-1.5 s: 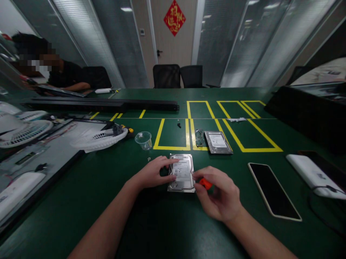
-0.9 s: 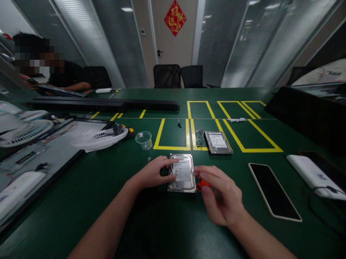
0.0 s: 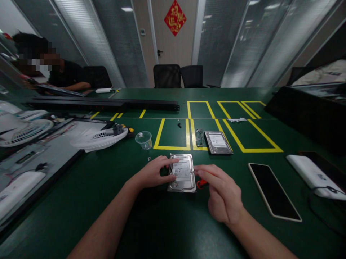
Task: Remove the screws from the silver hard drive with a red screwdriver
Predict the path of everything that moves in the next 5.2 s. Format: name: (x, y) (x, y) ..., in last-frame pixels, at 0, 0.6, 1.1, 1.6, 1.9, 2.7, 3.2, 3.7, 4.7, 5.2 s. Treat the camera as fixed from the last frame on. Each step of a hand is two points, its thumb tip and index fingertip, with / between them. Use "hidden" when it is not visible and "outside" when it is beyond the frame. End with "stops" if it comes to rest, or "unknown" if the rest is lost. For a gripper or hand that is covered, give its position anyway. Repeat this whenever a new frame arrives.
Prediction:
right hand: (209, 186)/(197, 174) (203, 186)/(196, 178) (204, 186)/(201, 175) (198, 185)/(198, 179) (206, 187)/(197, 179) (201, 184)/(199, 177) (203, 188)/(195, 181) (210, 187)/(196, 178) (202, 186)/(200, 180) (210, 194)/(197, 181)

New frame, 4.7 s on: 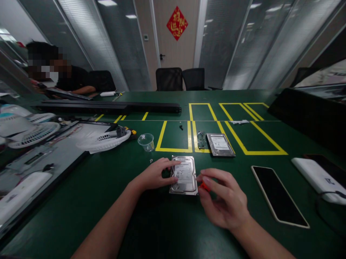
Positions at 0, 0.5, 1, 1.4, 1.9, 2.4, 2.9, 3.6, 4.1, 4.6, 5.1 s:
right hand: (203, 188)/(202, 182) (212, 197)/(198, 183) (212, 193)/(197, 180) (213, 190)/(200, 180) (211, 190)/(202, 181) (201, 187)/(203, 185) (210, 195)/(199, 184) (212, 198)/(197, 181) (212, 192)/(197, 181) (202, 188)/(201, 182) (207, 194)/(198, 183)

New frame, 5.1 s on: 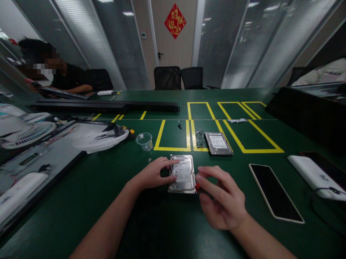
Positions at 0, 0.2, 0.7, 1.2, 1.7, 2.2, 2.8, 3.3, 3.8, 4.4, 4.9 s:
right hand: (205, 192)/(196, 181) (204, 193)/(194, 180) (210, 188)/(194, 178) (210, 190)/(197, 176) (202, 185)/(198, 180) (207, 194)/(197, 181) (206, 195)/(194, 181) (209, 188)/(194, 177) (207, 188)/(197, 177) (200, 187)/(196, 181) (206, 191)/(193, 182)

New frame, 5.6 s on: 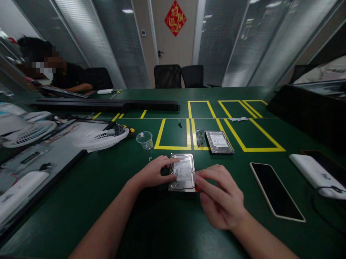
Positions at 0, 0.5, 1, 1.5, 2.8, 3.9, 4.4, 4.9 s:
red screwdriver: (198, 188) (199, 188) (201, 187) (204, 184) (201, 184) (205, 180) (202, 183) (203, 182)
right hand: (205, 192)/(192, 181) (207, 189)/(193, 179) (209, 188)/(195, 177) (205, 187)/(200, 179) (209, 189)/(194, 175) (203, 184)/(198, 173) (206, 185)/(196, 173) (207, 186)/(201, 175)

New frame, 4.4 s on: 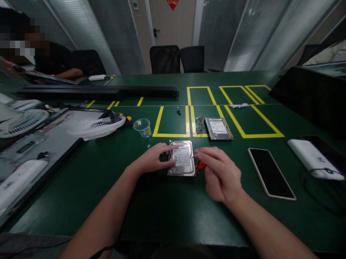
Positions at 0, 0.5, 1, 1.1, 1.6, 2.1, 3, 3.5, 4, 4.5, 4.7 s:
red screwdriver: (201, 166) (202, 165) (206, 165) (206, 165) (202, 167) (208, 167) (207, 166) (200, 158) (201, 154) stops
left hand: (175, 163)/(179, 147) (175, 163)/(179, 147) (174, 163)/(179, 147) (175, 163)/(179, 147) (174, 163)/(179, 147) (175, 163)/(179, 147) (175, 181)/(181, 150) (175, 172)/(181, 145) stops
right hand: (205, 168)/(195, 157) (205, 169)/(200, 158) (198, 168)/(202, 158) (197, 167)/(200, 161) (206, 171)/(198, 160) (198, 168)/(201, 161) (196, 167)/(199, 159) (200, 164)/(196, 151) (201, 160)/(198, 146) (199, 159)/(198, 146) (196, 159)/(198, 146)

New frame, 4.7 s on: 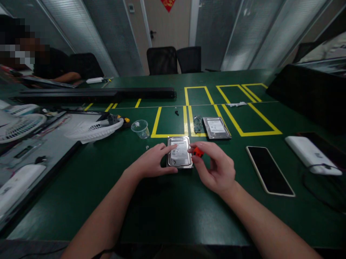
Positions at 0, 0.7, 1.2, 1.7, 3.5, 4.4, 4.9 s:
left hand: (176, 171)/(177, 145) (173, 159)/(176, 144) stops
right hand: (194, 158)/(194, 145) (196, 157)/(197, 144) (204, 157)/(198, 144) (196, 158)/(196, 145) (205, 158)/(198, 145) stops

